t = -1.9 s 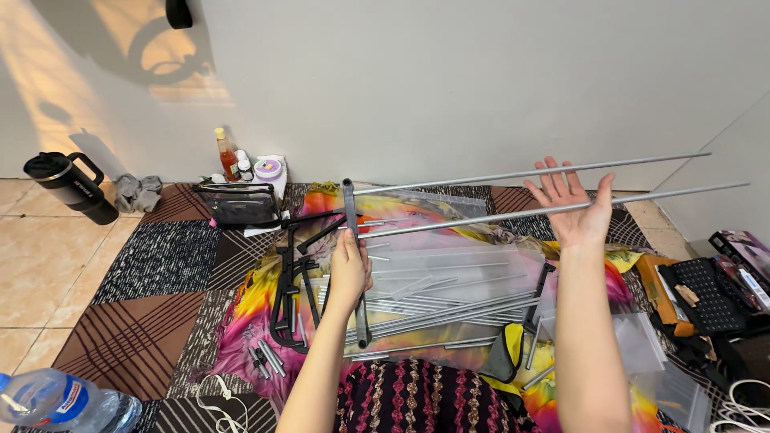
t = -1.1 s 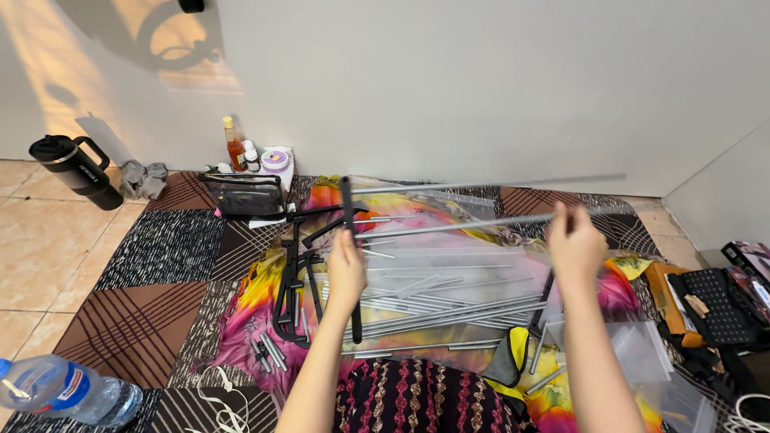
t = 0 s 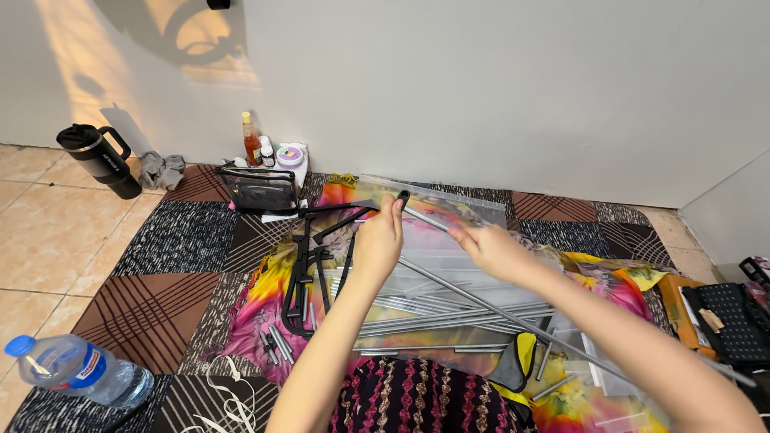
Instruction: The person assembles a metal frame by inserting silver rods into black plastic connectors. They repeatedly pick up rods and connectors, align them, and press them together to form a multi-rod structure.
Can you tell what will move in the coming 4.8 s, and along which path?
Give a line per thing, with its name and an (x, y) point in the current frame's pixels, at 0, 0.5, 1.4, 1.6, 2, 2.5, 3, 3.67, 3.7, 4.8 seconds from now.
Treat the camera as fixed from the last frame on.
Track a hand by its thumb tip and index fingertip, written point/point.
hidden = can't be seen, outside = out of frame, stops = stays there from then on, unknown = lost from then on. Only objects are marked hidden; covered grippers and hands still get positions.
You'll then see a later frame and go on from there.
black plastic connector bar: (391, 235) (391, 257) (375, 276) (354, 275) (362, 287) (377, 304) (385, 267) (362, 294) (362, 294) (359, 285)
long silver rod: (553, 277) (550, 220) (502, 215) (490, 199) (482, 141) (528, 172) (538, 190) (436, 229) (436, 230) (430, 217)
long silver rod: (541, 334) (538, 260) (514, 253) (499, 237) (513, 172) (549, 207) (545, 226) (456, 245) (457, 245) (450, 235)
left hand: (401, 206)/(394, 211) (407, 197)/(398, 205) (385, 213)/(376, 217) (350, 212)/(346, 220) (327, 232)/(342, 241) (351, 241)/(364, 252) (368, 263)/(392, 273) (360, 292)/(371, 296) (361, 292)/(371, 297) (357, 284)/(368, 288)
right hand: (452, 233)/(467, 246) (447, 216)/(465, 206) (459, 228)/(466, 215) (502, 204)/(506, 184) (542, 183)/(525, 181) (544, 183)/(519, 168) (567, 206)/(548, 186) (450, 304)/(445, 302) (446, 311)/(442, 307) (465, 303)/(452, 289)

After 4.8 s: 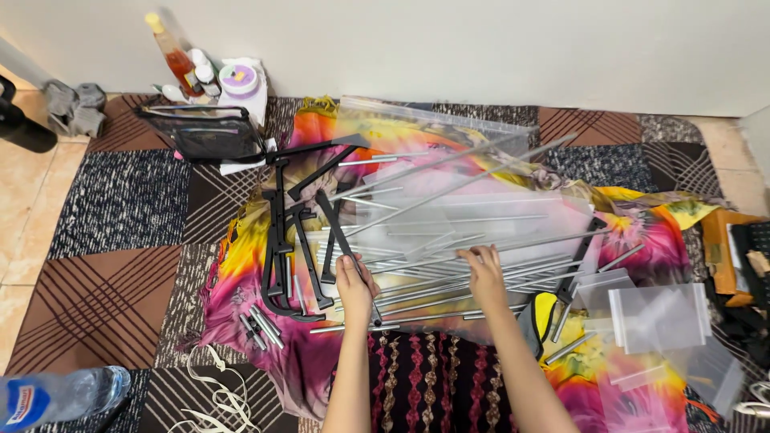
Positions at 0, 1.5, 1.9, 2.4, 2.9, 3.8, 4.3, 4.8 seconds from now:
black plastic connector bar: (349, 256) (414, 221) (416, 144) (488, 162) (460, 166) (476, 188) (486, 198) (465, 185)
long silver rod: (433, 164) outside hidden outside outside outside outside outside
long silver rod: (460, 186) outside outside outside outside outside outside outside
long silver rod: (481, 251) outside outside outside outside outside outside outside
left hand: (345, 257)/(360, 258) (394, 241)/(444, 237) (397, 193)/(452, 192) (465, 195)/(493, 201) (454, 188)/(466, 200) (464, 220)/(481, 228) (477, 226)/(484, 226) (462, 215)/(476, 222)
right hand: (475, 264)/(460, 250) (739, 290)/(766, 278) (709, 264)/outside (630, 269)/(630, 257) (581, 260)/(660, 251) (564, 279)/(627, 267) (562, 261)/(578, 262) (555, 219)/(582, 236)

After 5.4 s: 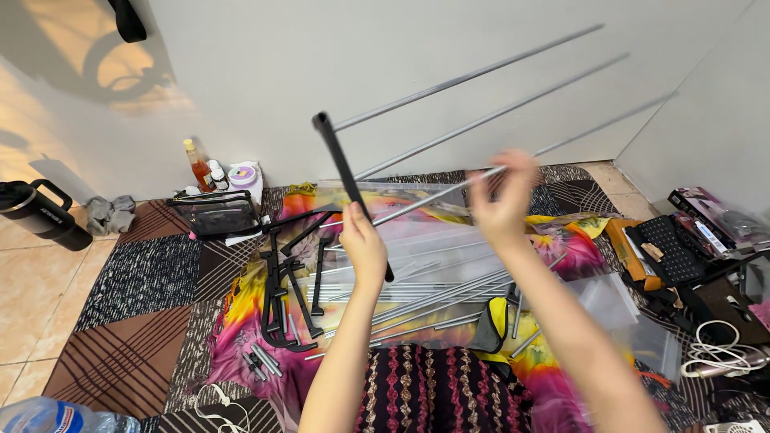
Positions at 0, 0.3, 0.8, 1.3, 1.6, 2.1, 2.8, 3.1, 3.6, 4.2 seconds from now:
black plastic connector bar: (355, 197) (358, 229) (372, 247) (357, 260) (334, 257) (326, 255) (321, 223) (314, 214) (310, 210) (285, 189)
long silver rod: (469, 77) (456, 108) (480, 158) (457, 163) (408, 179) (405, 163) (435, 115) (450, 99) (470, 83) (430, 81)
long silver rod: (491, 117) (487, 133) (497, 188) (480, 185) (429, 202) (430, 179) (466, 137) (485, 124) (494, 115) (465, 115)
long silver rod: (523, 160) (537, 158) (530, 223) (520, 206) (454, 231) (466, 198) (492, 172) (503, 171) (509, 165) (503, 160)
long silver rod: hidden hidden hidden hidden hidden hidden (509, 231) (520, 236) (524, 237) (514, 219)
left hand: (356, 206)/(368, 214) (351, 232)/(372, 243) (364, 245)/(381, 260) (350, 257)/(369, 265) (333, 259)/(348, 267) (322, 257)/(340, 261) (311, 223)/(336, 230) (305, 214)/(332, 220) (300, 207)/(329, 215) (278, 188)/(302, 201)
right hand: (474, 175)/(496, 163) (530, 164)/(495, 170) (506, 207)/(489, 185) (490, 203)/(458, 196) (445, 265)/(431, 267) (410, 324)/(404, 312) (461, 249)/(466, 242) (477, 250)/(485, 242) (483, 249)/(489, 240) (444, 248)/(461, 235)

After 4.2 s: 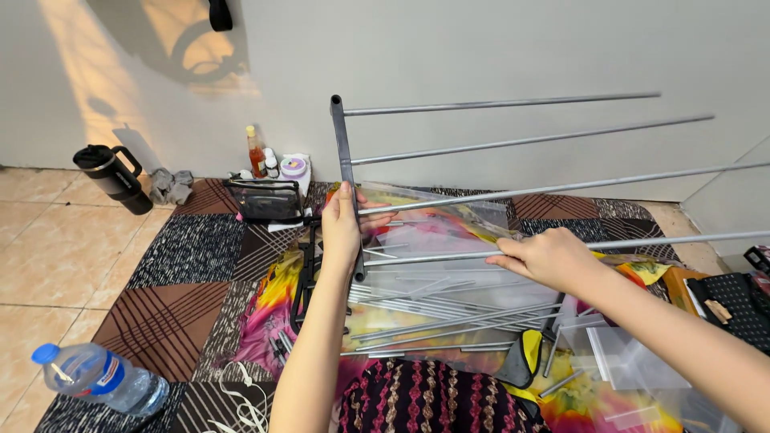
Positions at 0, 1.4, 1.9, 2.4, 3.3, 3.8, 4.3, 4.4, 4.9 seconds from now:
black plastic connector bar: (349, 186) (415, 193) (406, 190) (397, 241) (479, 317) (459, 300) (457, 305) (457, 305) (458, 319)
long silver rod: (502, 103) (606, 99) (581, 86) (508, 96) (415, 186) (430, 220) (433, 241) stops
long silver rod: (532, 140) (613, 149) (585, 137) (543, 119) (456, 193) (470, 225) (463, 237) (465, 238) (467, 242)
long silver rod: (565, 188) (610, 211) (586, 192) (606, 139) (510, 187) (516, 235) (508, 242) stops
long silver rod: (568, 248) (606, 261) (550, 240) (622, 187) (562, 182) (558, 239) (548, 243) (547, 242) (544, 250)
left hand: (343, 184)/(361, 199) (407, 190)/(426, 208) (403, 197)/(419, 210) (391, 241)/(410, 244) (449, 224)/(440, 195) (455, 199)/(460, 188) (474, 213)/(468, 201) (474, 213)/(468, 201) (482, 206)/(485, 194)
right hand: (492, 265)/(510, 256) (466, 282)/(485, 282) (462, 268)/(472, 250) (568, 207)/(547, 192) (539, 237)/(520, 238) (563, 207)/(540, 204) (557, 204)/(532, 208) (550, 204)/(530, 206) (541, 197)/(536, 190)

